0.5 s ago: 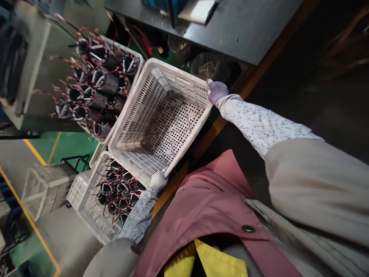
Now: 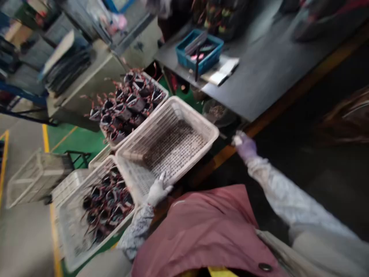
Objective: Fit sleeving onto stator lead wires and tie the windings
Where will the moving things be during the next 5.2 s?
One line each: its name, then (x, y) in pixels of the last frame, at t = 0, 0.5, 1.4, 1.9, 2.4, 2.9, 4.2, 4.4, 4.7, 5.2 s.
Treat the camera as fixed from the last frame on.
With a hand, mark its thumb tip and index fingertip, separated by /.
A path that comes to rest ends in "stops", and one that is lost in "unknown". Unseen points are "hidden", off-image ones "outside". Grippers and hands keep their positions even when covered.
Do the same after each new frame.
empty white plastic crate: (167, 146) (192, 126) outside stops
left hand: (169, 191)/(163, 177) (240, 112)/(228, 111) outside outside outside outside outside outside outside outside
right hand: (231, 137)/(232, 133) (348, 113)/(341, 118) outside outside outside outside outside outside outside outside

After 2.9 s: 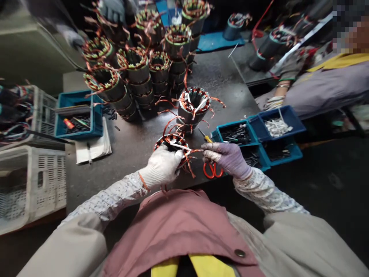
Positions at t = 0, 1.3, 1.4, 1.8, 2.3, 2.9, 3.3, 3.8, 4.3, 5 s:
wound stator with copper leads: (172, 150) (162, 152) (161, 152) (162, 151) (167, 152) (168, 149) (168, 148) (161, 149) (161, 148) (164, 150)
short black sleeve: hidden hidden hidden hidden (242, 133) (195, 160) (188, 156) hidden hidden hidden
left hand: (177, 170)/(179, 157) (171, 167)/(172, 158) (171, 168)/(170, 160) (174, 169)/(172, 158) (176, 168)/(174, 156) (177, 167)/(176, 155) (177, 167)/(177, 155) (175, 165)/(172, 156) (179, 165)/(171, 153) (179, 165)/(173, 153)
right hand: (200, 152)/(199, 146) (209, 139)/(202, 141) (233, 133)/(228, 132) (233, 138)/(231, 136) (239, 131)/(238, 131) (197, 161)/(194, 158) (191, 161)/(188, 154) (181, 155)/(179, 156) (225, 130)/(228, 132) (190, 158)/(190, 160)

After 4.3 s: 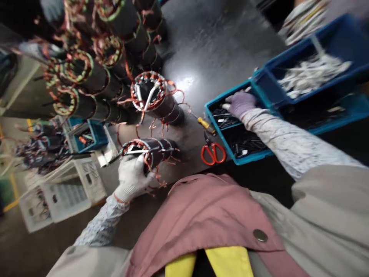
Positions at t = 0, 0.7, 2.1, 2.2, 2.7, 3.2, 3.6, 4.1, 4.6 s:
wound stator with copper leads: (137, 154) (141, 155) (139, 158) (141, 156) (142, 158) (141, 158) (138, 161) (138, 161) (135, 162)
left hand: (153, 168)/(146, 157) (154, 168)/(150, 156) (153, 172)/(151, 162) (151, 174)/(150, 160) (143, 159)/(144, 148) (128, 158)/(127, 146) (131, 157)/(133, 157) (132, 159)/(133, 161) (124, 170)/(130, 171)
right hand: (220, 106)/(224, 107) (177, 152)/(180, 153) (171, 152)/(174, 156) (176, 152)/(177, 156) (138, 159)/(141, 149) (142, 150)/(146, 147) (140, 153)/(144, 149) (139, 155)/(144, 150) (139, 171)/(143, 168)

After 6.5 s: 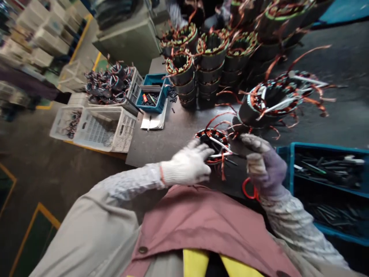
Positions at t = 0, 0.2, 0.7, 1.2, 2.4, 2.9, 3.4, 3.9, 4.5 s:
wound stator with copper leads: (212, 146) (205, 145) (170, 140) (158, 144) stops
wound stator with copper leads: hidden hidden (205, 145) (204, 146) (210, 149) (204, 148) (182, 130) (173, 130) (173, 130)
left hand: (206, 168)/(206, 163) (216, 167)/(219, 157) (172, 141)/(175, 142) (169, 153)/(168, 153) (204, 154)/(202, 155) (209, 162)/(211, 155) (186, 134)/(187, 135) (197, 146)/(204, 139) (209, 153)/(206, 153)

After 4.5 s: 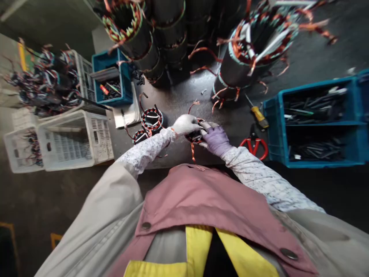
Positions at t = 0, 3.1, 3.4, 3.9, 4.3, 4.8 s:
wound stator with copper leads: (197, 132) (147, 119) stops
stack of stators with white sleeving: (251, 55) (243, 66) (233, 77) (233, 130) (218, 131) (213, 129)
left hand: (199, 133)/(196, 134) (226, 39)/(229, 39) (252, 70)/(241, 71) (222, 129)/(217, 130) (217, 130)/(215, 130) (221, 130)/(223, 128)
right hand: (201, 144)/(199, 132) (212, 93)/(211, 101) (220, 110)/(223, 117) (303, 99)/(298, 106) (297, 91)/(293, 99) (268, 141)/(251, 135)

